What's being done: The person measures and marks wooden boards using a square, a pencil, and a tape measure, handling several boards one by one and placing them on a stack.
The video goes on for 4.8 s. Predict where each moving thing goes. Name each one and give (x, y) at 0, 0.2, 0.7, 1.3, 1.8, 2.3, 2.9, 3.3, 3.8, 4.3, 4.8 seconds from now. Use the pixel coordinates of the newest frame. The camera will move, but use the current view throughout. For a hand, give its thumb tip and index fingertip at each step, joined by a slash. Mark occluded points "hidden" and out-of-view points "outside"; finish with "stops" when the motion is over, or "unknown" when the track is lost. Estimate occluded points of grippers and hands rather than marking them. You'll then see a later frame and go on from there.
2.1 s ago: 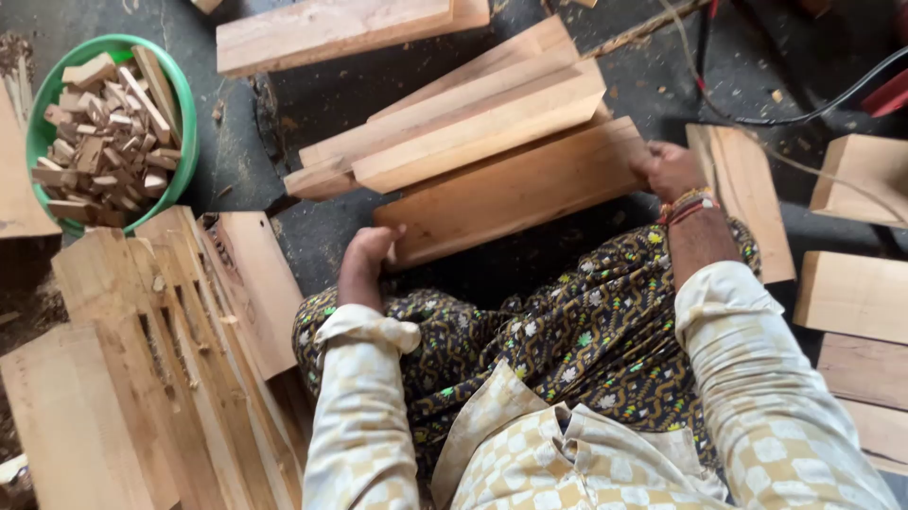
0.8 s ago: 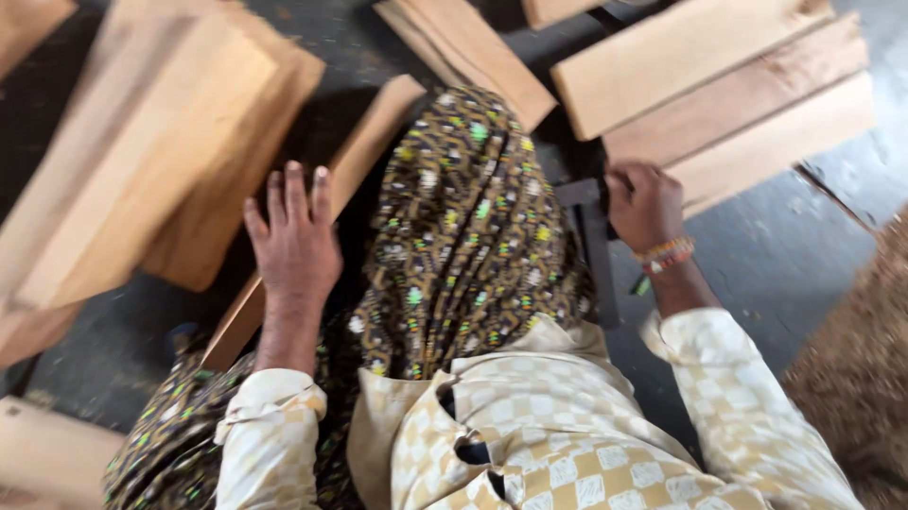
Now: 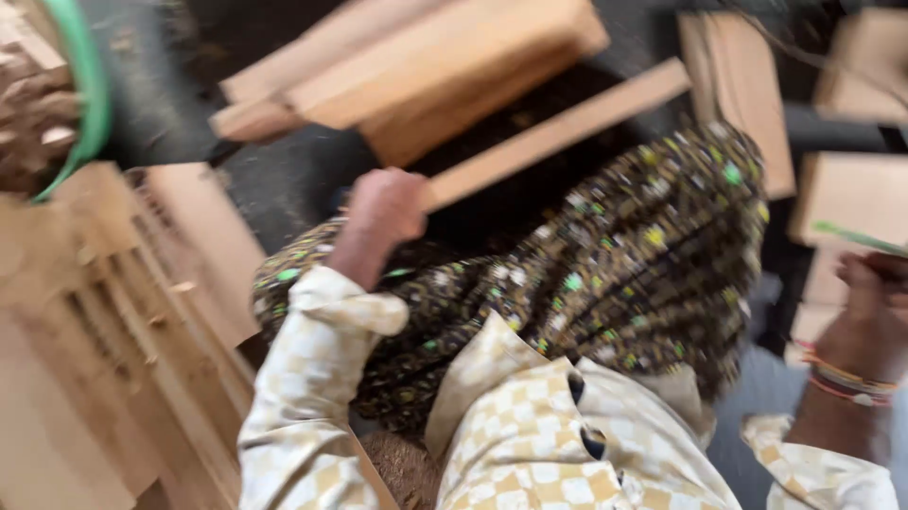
wooden board: (532, 144) (555, 169) (555, 167) (553, 161) (548, 168) (509, 129) (502, 138) (526, 114) (532, 81) (515, 108) (493, 149)
green pen: (858, 238) (635, 202) (511, 220) (501, 191) (623, 117) (563, 100) (548, 124) (499, 113) (523, 105) (493, 144) outside
left hand: (411, 218)/(413, 208) (416, 228)/(415, 209) (417, 229)/(424, 211) (415, 231)/(421, 222) (412, 231)/(422, 212) (383, 200)/(389, 183) (265, 221)/(254, 197) (357, 206)/(346, 175) (320, 274)/(295, 264) (320, 308)/(303, 298) (315, 281)/(295, 261)
right hand: (851, 275)/(862, 268) (618, 183)/(618, 173) (522, 218)/(520, 188) (492, 192)/(483, 186) (618, 128)/(614, 103) (566, 105)/(555, 94) (532, 155)/(530, 104) (526, 121)/(514, 103) (534, 93)/(538, 53) (518, 138)/(520, 114) (888, 220)/(896, 211)

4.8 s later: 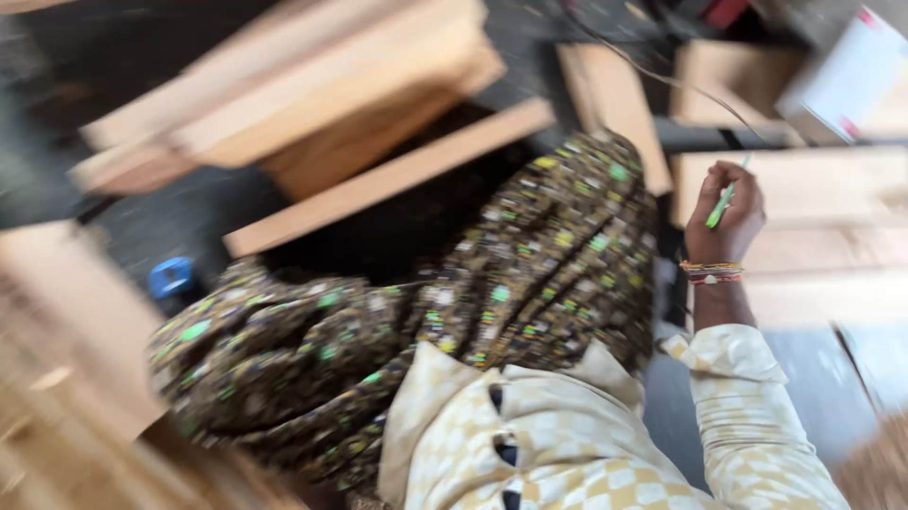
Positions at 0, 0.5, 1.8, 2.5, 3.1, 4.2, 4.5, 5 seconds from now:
wooden board: (390, 177) (390, 177) (390, 177) (371, 188) (322, 160) (343, 153) stops
green pen: (726, 195) hidden (447, 228) (475, 101) (437, 92) (397, 102) (422, 109) (414, 103)
dark metal try square: hidden (674, 301) (408, 199) (413, 188) (353, 158) (368, 128) stops
stack of wooden boards: (305, 92) (305, 92) (305, 92) (331, 97) (288, 58) (284, 67) stops
left hand: (225, 344)/(197, 327) (335, 226)/(317, 189) (377, 182)/(355, 150) (362, 192)/(340, 126) (309, 151)/(284, 88) (329, 129)/(326, 87) stops
right hand: (706, 182)/(709, 174) (671, 366)/(674, 347) (432, 247)/(448, 194) (468, 113)/(464, 86) (428, 99)/(424, 74) (377, 97)/(376, 87) (397, 102)/(392, 104) (391, 99)/(386, 94)

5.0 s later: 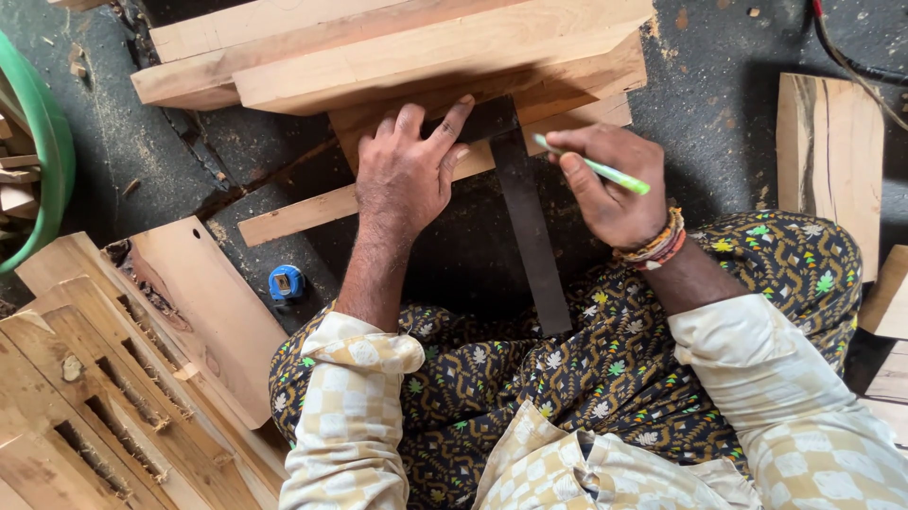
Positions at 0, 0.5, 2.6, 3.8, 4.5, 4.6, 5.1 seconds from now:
green pen: (592, 164) (577, 152) hidden (609, 154) (708, 65) stops
dark metal try square: (519, 181) (519, 181) hidden (716, 62) stops
blue tape measure: (285, 283) (285, 283) (288, 266) (469, 263) (348, 256) stops
left hand: (466, 149)/(465, 97) (466, 146)/(461, 98) (284, 304)/(294, 270) (498, 290)/(478, 250) (357, 247)/(363, 243) stops
right hand: (560, 156)/(553, 139) (548, 150)/(547, 119) unknown

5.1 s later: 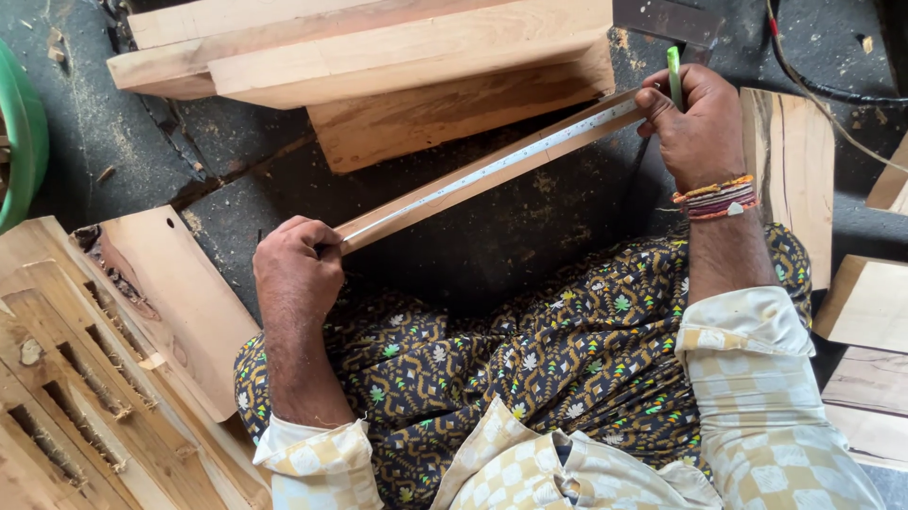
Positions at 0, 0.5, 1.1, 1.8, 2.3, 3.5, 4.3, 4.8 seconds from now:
wooden board: (490, 173) (490, 173) (490, 173) (490, 173) (490, 173) (490, 173) (462, 198) (458, 180)
green pen: (675, 79) (704, 128) (556, 200) (552, 187) (575, 173) (615, 159) (651, 102) (648, 115)
blue tape measure: (324, 249) (326, 251) (327, 252) (331, 253) (332, 254) (331, 249) (266, 290) (264, 285)
left hand: (333, 245)/(339, 242) (336, 244)/(343, 242) (337, 250)/(344, 246) (337, 250)/(344, 246) (338, 251)/(345, 248) (338, 246)/(345, 243) (278, 281)/(286, 273) (273, 263)/(282, 247)
right hand: (639, 89)/(646, 89) (749, 102)/(682, 121) (513, 183)/(515, 175) (505, 185)/(507, 178) (521, 174)/(523, 169) (547, 149)/(546, 142) (598, 125)/(653, 60) (616, 112)/(648, 88)

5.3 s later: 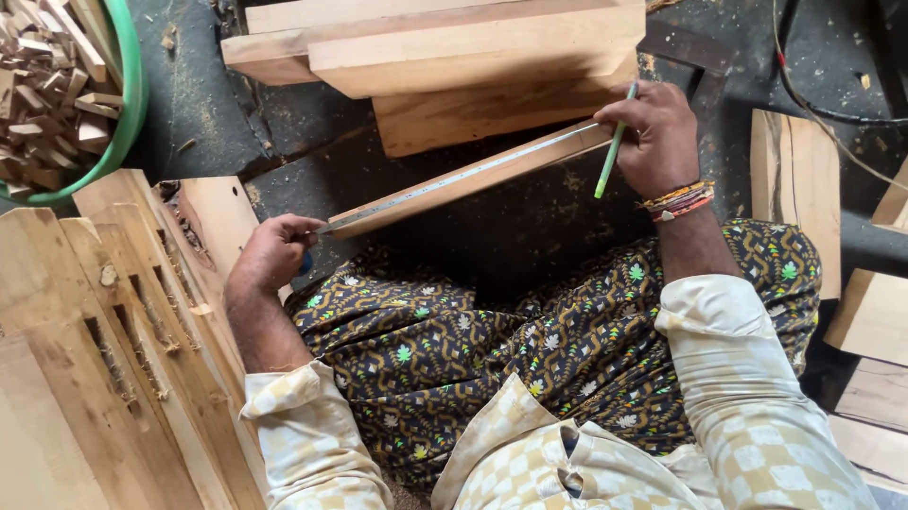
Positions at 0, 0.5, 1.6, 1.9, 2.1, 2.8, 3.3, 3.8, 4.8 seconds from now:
wooden board: (482, 177) (485, 175) (501, 168) stops
green pen: (616, 139) (615, 145) (562, 197) (580, 179) (643, 158) (700, 123) (670, 113) (432, 206) (434, 183)
blue tape measure: (302, 255) (309, 250) (557, 183) (572, 165) (635, 140) (698, 108) (654, 91) (625, 97) (564, 108)
left hand: (307, 247)/(326, 227) (327, 230)/(335, 224) (416, 211)/(444, 209) (426, 206)/(457, 211) (448, 205)/(473, 221) (533, 190)/(542, 154) (543, 166)/(549, 139) (565, 153)/(562, 134) (562, 161)/(554, 135)
right hand: (613, 128)/(604, 121) (610, 124)/(603, 121) (538, 184)/(550, 175) (557, 171)/(569, 161) (608, 150)/(633, 133) (664, 120)/(691, 96) (629, 99)/(648, 80) (394, 216)/(396, 215) (406, 209)/(408, 203)

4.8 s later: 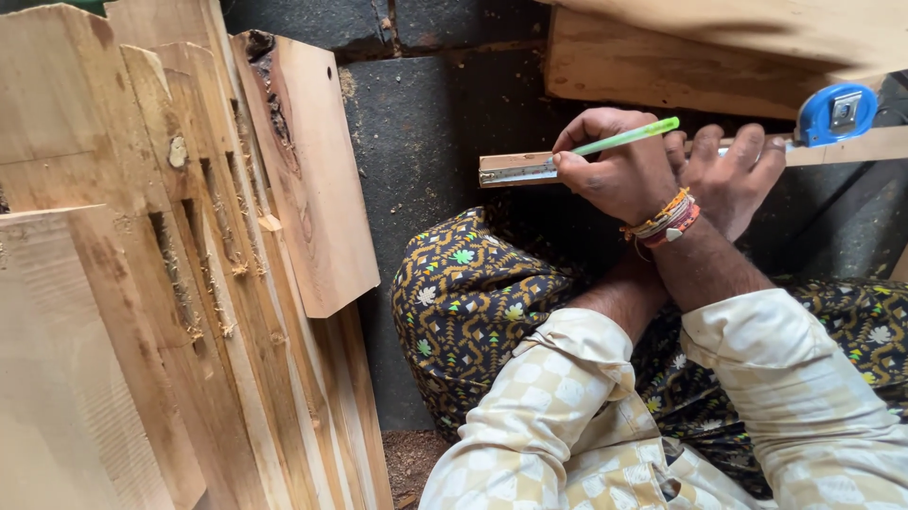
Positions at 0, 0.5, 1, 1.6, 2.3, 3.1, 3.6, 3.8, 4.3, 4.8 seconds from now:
wooden board: (717, 156) (717, 156) (717, 156) (717, 156) (717, 156) (717, 156) (717, 156) (717, 156) (721, 159) (632, 155)
green pen: (614, 140) (609, 144) (620, 141) (602, 151) (603, 144) (817, 206) (797, 198) (767, 189) (850, 195) (876, 253)
dark metal try square: (869, 144) (869, 144) (869, 144) (869, 144) (869, 144) (869, 144) (869, 144) (869, 144) (865, 160) outside
blue tape measure: (836, 115) (836, 115) (836, 115) (836, 115) (836, 115) (736, 183) (406, 162) (381, 175) (434, 180) (434, 180)
left hand: (758, 170)/(771, 137) (758, 173)/(769, 141) (762, 174)/(774, 140) (763, 170)/(772, 143) (763, 167)/(771, 139) (678, 178)/(671, 189) (362, 157)/(366, 144) (345, 152)/(338, 142) (650, 182)/(633, 149) (620, 126)/(595, 130)
right hand: (558, 158)/(558, 149) (556, 161)/(558, 152) (558, 151)/(558, 146) (547, 164)/(549, 151) (546, 156)/(547, 144) (790, 193)/(825, 167) (790, 190)/(831, 200) (778, 187)/(797, 197) (798, 192)/(816, 198) (854, 215)/outside

